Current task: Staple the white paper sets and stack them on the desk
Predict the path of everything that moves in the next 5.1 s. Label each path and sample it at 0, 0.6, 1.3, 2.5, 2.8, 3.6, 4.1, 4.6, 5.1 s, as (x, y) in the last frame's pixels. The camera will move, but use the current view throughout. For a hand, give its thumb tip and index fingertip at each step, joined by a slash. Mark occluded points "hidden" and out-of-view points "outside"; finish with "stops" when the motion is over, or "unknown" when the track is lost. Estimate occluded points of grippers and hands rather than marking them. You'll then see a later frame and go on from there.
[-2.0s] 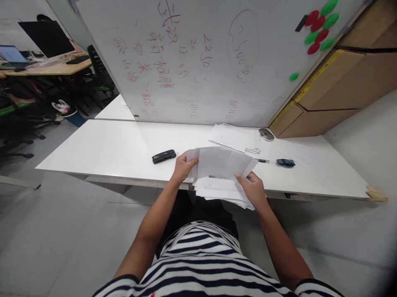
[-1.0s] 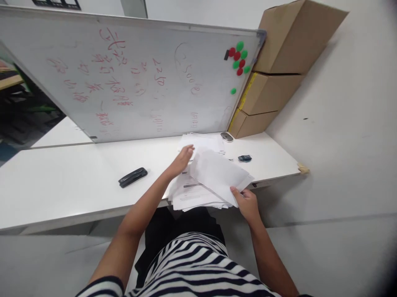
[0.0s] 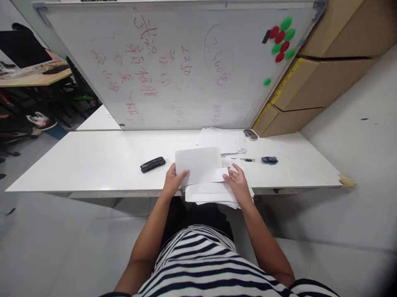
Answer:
black stapler: (153, 164) (153, 164) (153, 164) (154, 164) (171, 166) (177, 173) (154, 178) (154, 179) (155, 183)
white paper set: (199, 165) (201, 170) (205, 167) (210, 181) (212, 180) (210, 186) (187, 185) (186, 186) (195, 185)
left hand: (188, 170)/(185, 163) (192, 174)/(190, 168) (192, 172)/(192, 170) (160, 164)/(155, 166) (176, 168)/(172, 168) (184, 176)/(179, 172) (165, 178)/(164, 170) (179, 164)/(178, 157) (160, 166)/(163, 165)
right hand: (225, 175)/(232, 164) (221, 177)/(227, 159) (225, 173)/(227, 165) (229, 185)/(229, 181) (233, 183)/(233, 180) (231, 189)/(230, 187) (202, 193)/(203, 184) (203, 194)/(202, 186) (217, 189)/(214, 182)

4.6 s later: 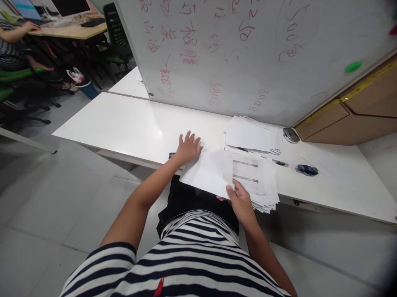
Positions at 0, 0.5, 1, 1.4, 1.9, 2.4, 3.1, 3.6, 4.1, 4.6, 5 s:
black stapler: (180, 157) (186, 161) (189, 161) (192, 159) stops
white paper set: (208, 172) (230, 181) (246, 179) (252, 177) (264, 190) stops
white paper set: hidden hidden hidden hidden (258, 132) (247, 130) (248, 132) (250, 120) (262, 131) (255, 144) (247, 156)
left hand: (203, 148)/(202, 140) (184, 145)/(186, 145) (181, 145)/(184, 152) (179, 146)/(182, 152) (178, 146)/(182, 151) (178, 146)/(181, 153) (178, 146)/(181, 152) (177, 145)/(178, 151) (205, 143)/(205, 135) (237, 142)/(232, 134) (240, 149)/(235, 140)
right hand: (227, 185)/(225, 176) (244, 184)/(241, 176) (260, 190)/(256, 186) (261, 187)/(265, 185) (260, 157)/(259, 147) (249, 142)/(250, 141) (251, 144)/(250, 142) (266, 131)/(264, 132) (285, 152)/(271, 150) (268, 161)/(255, 157) (260, 162)/(258, 151)

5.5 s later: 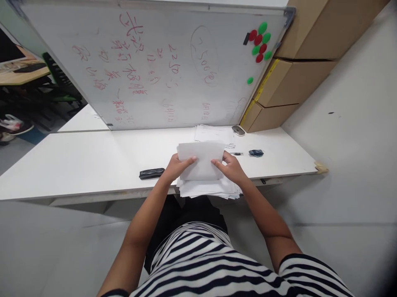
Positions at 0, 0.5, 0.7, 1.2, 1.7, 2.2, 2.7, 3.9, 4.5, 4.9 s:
white paper set: (201, 161) (201, 154) (203, 153) (202, 157) (193, 154) (201, 168) (209, 167) (179, 180) (179, 182) (208, 170)
left hand: (196, 158)/(195, 153) (194, 151)/(192, 148) (195, 152)/(193, 149) (196, 152)/(194, 149) (174, 150)/(175, 144) (185, 171)/(184, 163) (161, 164)/(162, 162) (153, 164)/(156, 174) (160, 166)/(160, 167) (150, 160)/(154, 167)
right hand: (213, 160)/(212, 154) (210, 163)/(209, 153) (209, 164)/(210, 153) (210, 165)/(228, 145) (210, 176)/(211, 162) (221, 173)/(218, 171) (225, 171)/(225, 167) (195, 180)/(194, 175) (192, 183)/(191, 179) (224, 172)/(222, 169)

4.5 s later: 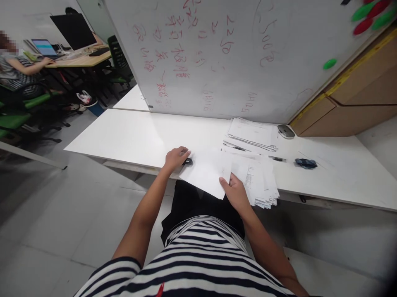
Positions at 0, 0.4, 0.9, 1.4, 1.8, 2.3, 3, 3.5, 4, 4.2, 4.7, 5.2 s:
white paper set: (207, 172) (256, 168) (268, 164) (243, 168) (247, 168) (249, 168) (244, 175) stops
white paper set: hidden hidden hidden (256, 130) (256, 130) (256, 130) (256, 130) (245, 131) stops
left hand: (190, 152)/(189, 152) (181, 144)/(183, 151) (185, 146)/(186, 150) (237, 201)/(244, 182) (253, 203)/(260, 182) (250, 193)/(262, 186) (252, 193)/(262, 185) (199, 152)/(196, 144) (165, 146)/(171, 145) (165, 146)/(171, 145) stops
right hand: (220, 177)/(218, 172) (262, 175)/(258, 171) (275, 179)/(271, 176) (251, 181)/(260, 171) (275, 173)/(280, 169) (265, 179)/(274, 173) (250, 141)/(253, 132) (245, 140)/(243, 137) (248, 140)/(243, 136) (247, 140)/(243, 136) (249, 141)/(244, 137) (248, 141)/(243, 139)

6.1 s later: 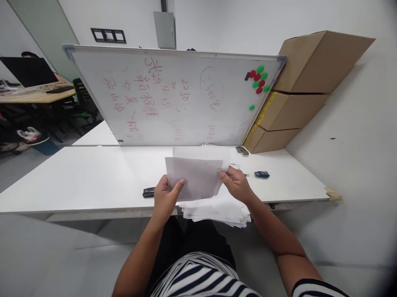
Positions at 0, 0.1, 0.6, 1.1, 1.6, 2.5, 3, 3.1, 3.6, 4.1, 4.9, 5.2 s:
black stapler: (151, 192) (151, 192) (151, 192) (151, 192) (151, 192) (159, 194) (157, 195) (159, 195) (159, 196) (160, 194) (161, 196) (158, 188)
white paper set: (194, 177) (197, 176) (206, 178) (212, 176) (190, 173) (195, 204) (190, 207) (185, 210) (181, 213) (182, 211) (221, 193) (222, 190)
left hand: (181, 181)/(178, 176) (180, 181)/(178, 177) (200, 178)/(195, 170) (204, 181)/(204, 179) (180, 176)/(181, 173) (155, 186)/(157, 192) (153, 187)/(158, 192) (156, 186)/(158, 192) (170, 178)/(167, 171) (156, 175)/(160, 173) (161, 187)/(162, 188) (155, 182)/(156, 183)
right hand: (220, 173)/(212, 169) (219, 174)/(211, 170) (219, 175)/(219, 167) (213, 183)/(213, 175) (215, 195)/(216, 182) (210, 204)/(208, 202) (205, 207)/(203, 205) (199, 210)/(197, 206) (195, 212)/(194, 204) (195, 212)/(194, 204) (239, 194)/(237, 190) (243, 194)/(241, 191)

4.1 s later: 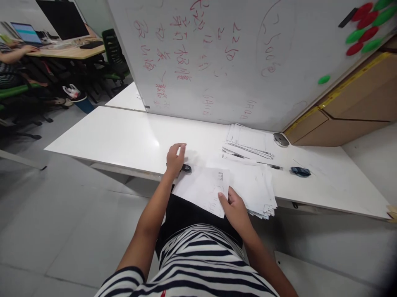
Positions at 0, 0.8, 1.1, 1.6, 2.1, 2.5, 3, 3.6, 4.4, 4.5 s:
white paper set: (202, 188) (247, 180) (248, 177) (235, 190) (236, 191) (236, 182) stops
white paper set: hidden hidden hidden (256, 138) (256, 138) (256, 138) (256, 138) (245, 138) stops
left hand: (182, 148)/(185, 147) (184, 161)/(185, 162) (179, 154)/(180, 156) (177, 153)/(178, 155) (177, 153)/(178, 155) (171, 150)/(178, 154) (172, 151)/(178, 155) (174, 152)/(177, 156) stops
right hand: (219, 193)/(217, 185) (276, 188)/(271, 183) (280, 189)/(275, 184) (265, 190)/(270, 180) (240, 215)/(239, 195) (235, 199)/(234, 191) (244, 151)/(243, 144) (242, 148)/(243, 144) (242, 146)/(243, 148) (242, 145)/(243, 148)

